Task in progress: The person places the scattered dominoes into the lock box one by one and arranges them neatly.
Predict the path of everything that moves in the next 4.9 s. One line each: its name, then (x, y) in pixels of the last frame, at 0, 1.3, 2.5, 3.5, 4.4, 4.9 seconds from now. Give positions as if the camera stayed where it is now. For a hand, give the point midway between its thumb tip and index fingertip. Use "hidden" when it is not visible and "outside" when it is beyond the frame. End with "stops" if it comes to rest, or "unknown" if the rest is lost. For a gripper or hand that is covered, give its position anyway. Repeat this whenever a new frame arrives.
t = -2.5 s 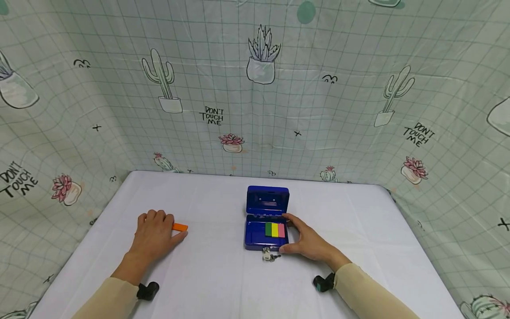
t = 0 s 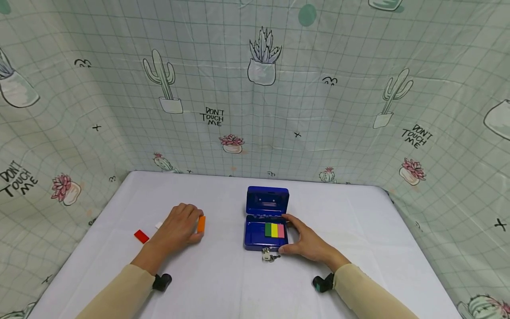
orange domino: (201, 225) (229, 221) (257, 225) (263, 227) stops
left hand: (205, 222) (232, 219) (259, 224) (265, 225) stops

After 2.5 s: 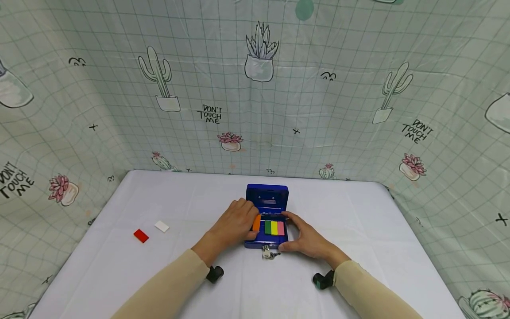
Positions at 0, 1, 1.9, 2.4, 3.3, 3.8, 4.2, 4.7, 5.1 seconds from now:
left hand: (259, 222) (265, 223) (265, 224) (265, 225) (265, 226) (264, 227) (266, 224) (265, 220) (244, 215)

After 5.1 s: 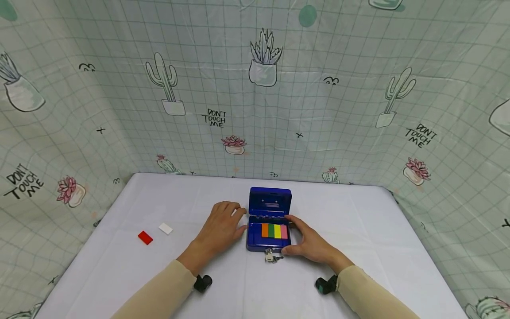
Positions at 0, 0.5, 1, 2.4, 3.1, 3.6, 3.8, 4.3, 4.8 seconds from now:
white domino: (166, 229) (166, 229) (166, 229) (168, 228) (173, 225) (179, 224) (182, 223) (194, 220) (214, 219)
left hand: (247, 217) (198, 215) (171, 222) (171, 227) (176, 223) (181, 222) (184, 221) (198, 217) (218, 217)

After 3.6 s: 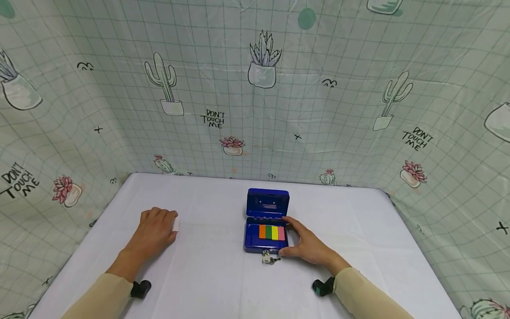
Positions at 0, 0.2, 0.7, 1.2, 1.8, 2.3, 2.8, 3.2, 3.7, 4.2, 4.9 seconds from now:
white domino: (176, 224) (179, 223) (192, 220) (212, 220) (234, 223) (255, 225) (258, 227) (258, 229) (259, 230) (259, 231) (259, 234)
left hand: (178, 222) (182, 221) (195, 217) (216, 218) (238, 220) (257, 223) stops

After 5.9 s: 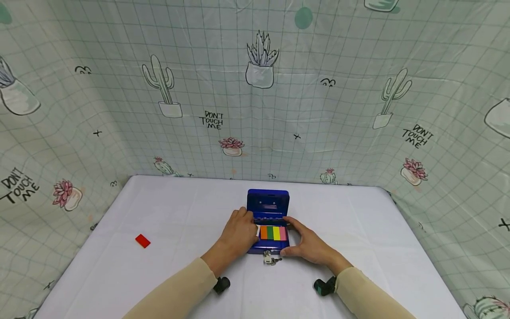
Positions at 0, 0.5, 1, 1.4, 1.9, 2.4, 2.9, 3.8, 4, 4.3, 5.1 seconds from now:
left hand: (258, 231) (261, 229) (264, 226) (260, 223) (231, 216) (194, 212) (164, 224) (146, 239) (146, 240) (146, 241) (149, 238)

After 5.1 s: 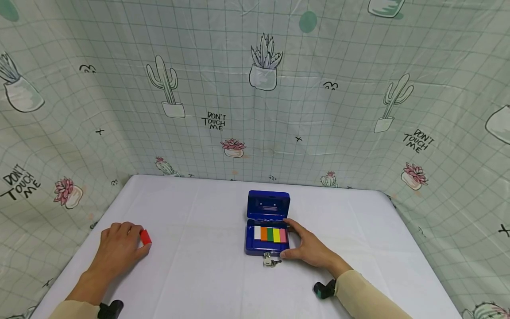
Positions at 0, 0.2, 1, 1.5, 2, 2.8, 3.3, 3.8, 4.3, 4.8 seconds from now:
red domino: (145, 237) (147, 236) (163, 224) (184, 220) (212, 219) (246, 225) (254, 230) (253, 231) hidden hidden
left hand: (149, 238) (150, 235) (167, 224) (186, 219) (215, 218) (248, 223) (257, 229) (254, 229) stops

